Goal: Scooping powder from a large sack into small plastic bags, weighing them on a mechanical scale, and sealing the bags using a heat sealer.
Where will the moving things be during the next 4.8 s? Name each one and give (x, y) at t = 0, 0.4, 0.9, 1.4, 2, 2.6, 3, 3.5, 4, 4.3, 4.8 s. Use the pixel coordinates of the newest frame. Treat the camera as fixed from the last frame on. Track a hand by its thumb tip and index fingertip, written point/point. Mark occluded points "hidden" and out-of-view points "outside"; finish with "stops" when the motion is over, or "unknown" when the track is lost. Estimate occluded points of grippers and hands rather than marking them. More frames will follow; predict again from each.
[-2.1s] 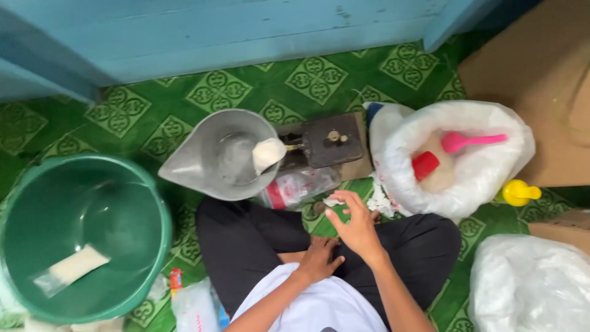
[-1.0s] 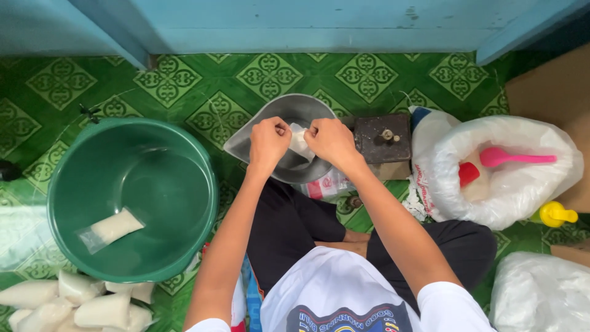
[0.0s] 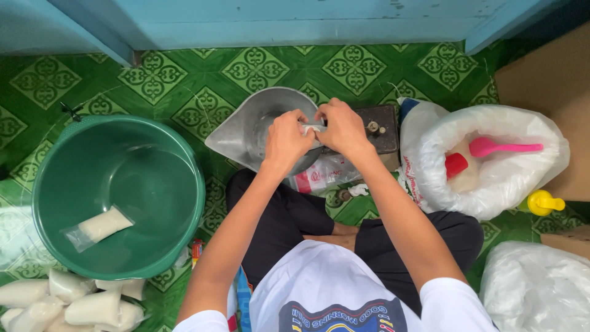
red plastic cup: (454, 165) (454, 165) (454, 165) (455, 164) (480, 158) (501, 164) (503, 163) (422, 129) (352, 121) (346, 124) (338, 127)
left hand: (309, 131)/(305, 125) (304, 133)/(301, 122) (282, 203)/(271, 185) (268, 246)/(240, 235) (269, 245)/(242, 235) (272, 243)/(242, 234) (252, 213)/(227, 212) (240, 187)/(228, 201) stops
right hand: (316, 135)/(320, 123) (321, 122)/(333, 127) (465, 156)/(469, 143) (445, 176)/(466, 161) (468, 168)/(492, 157) (515, 164)/(506, 170) (519, 163)/(513, 164) (429, 131)/(444, 122) (345, 138)/(376, 110) (337, 141)/(372, 111) (330, 144)/(365, 112)

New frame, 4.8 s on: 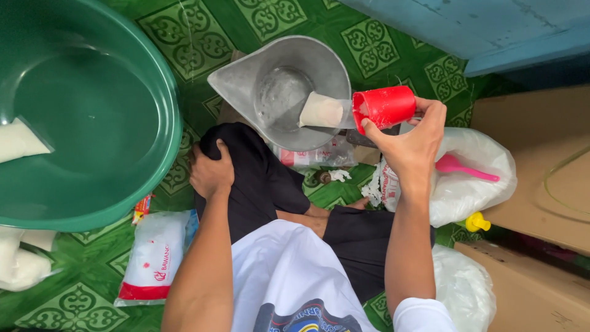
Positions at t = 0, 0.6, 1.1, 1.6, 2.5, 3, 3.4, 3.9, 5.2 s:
right hand: (364, 125)/(416, 102) (361, 126)/(414, 103) (361, 128)/(414, 103) (368, 125)/(417, 105) (362, 123)/(415, 103) (376, 124)/(419, 109) (367, 122)/(418, 104) (361, 120)/(416, 102) (379, 120)/(420, 108)

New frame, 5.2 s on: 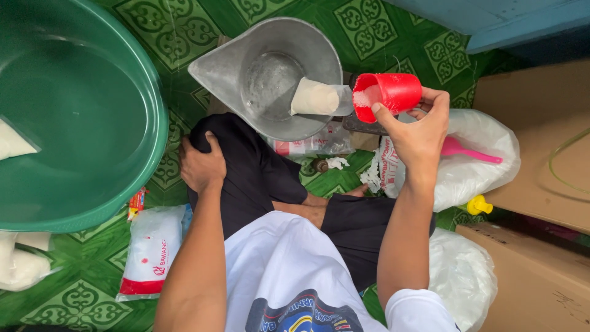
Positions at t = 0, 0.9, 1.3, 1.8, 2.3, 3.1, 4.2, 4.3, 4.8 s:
red plastic cup: (386, 96) (398, 95) (416, 108) (413, 113) (385, 98) (375, 94) (398, 104) (400, 105) (387, 102)
right hand: (373, 106)/(417, 92) (394, 101)/(426, 94) (415, 114)/(443, 109) (404, 120)/(442, 113) (361, 113)/(417, 92) (350, 113)/(407, 89) (394, 111)/(425, 103) (396, 113)/(427, 104) (368, 115)/(419, 97)

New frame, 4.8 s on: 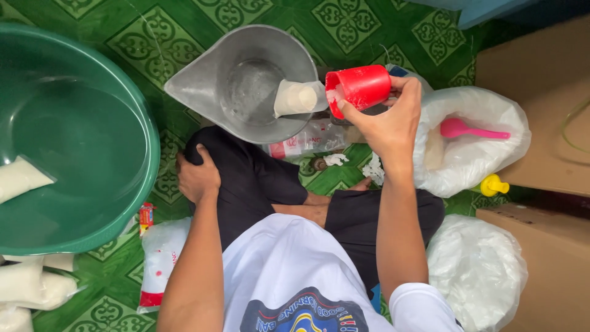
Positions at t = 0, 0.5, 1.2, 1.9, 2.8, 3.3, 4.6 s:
red plastic cup: (358, 89) (344, 85) (357, 86) (380, 96) (344, 85) (344, 86) (373, 92)
right hand: (339, 105)/(389, 80) (323, 106)/(375, 75) (343, 98)/(387, 79) (370, 105)/(409, 93) (320, 105)/(374, 75) (322, 104)/(375, 74) (370, 99)/(401, 89)

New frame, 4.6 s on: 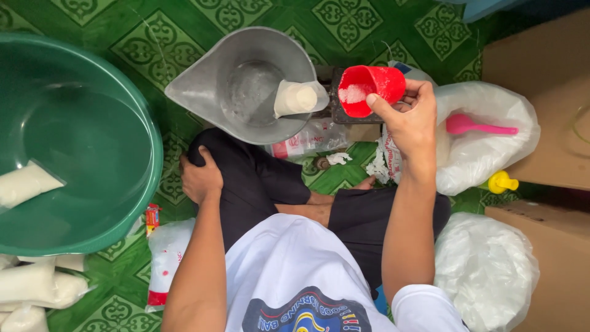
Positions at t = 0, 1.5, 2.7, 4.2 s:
red plastic cup: (372, 89) (379, 96) (343, 85) (370, 90)
right hand: (369, 97)/(401, 85) (379, 101)/(407, 91) (321, 103)/(372, 72) (370, 97)/(397, 86)

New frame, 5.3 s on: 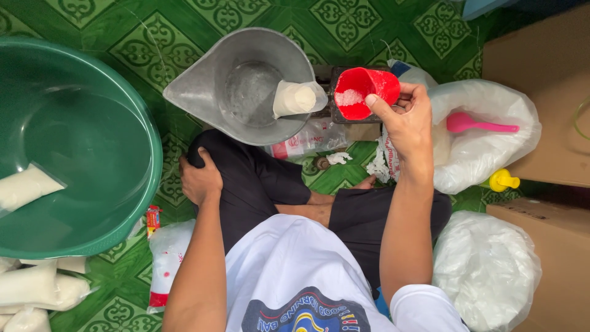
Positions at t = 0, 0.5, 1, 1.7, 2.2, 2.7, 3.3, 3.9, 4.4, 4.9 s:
red plastic cup: (367, 92) (351, 89) (343, 86) (355, 85) (376, 92) (348, 90) (340, 85) (361, 88) (374, 94) (446, 127)
right hand: (368, 97)/(394, 87) (332, 101)/(381, 81) (320, 101)/(372, 74) (351, 91)/(384, 79) (376, 97)/(404, 86) (327, 102)/(379, 79) (318, 100)/(370, 72) (359, 94)/(389, 81) (375, 101)/(399, 88) (462, 132)/(464, 125)

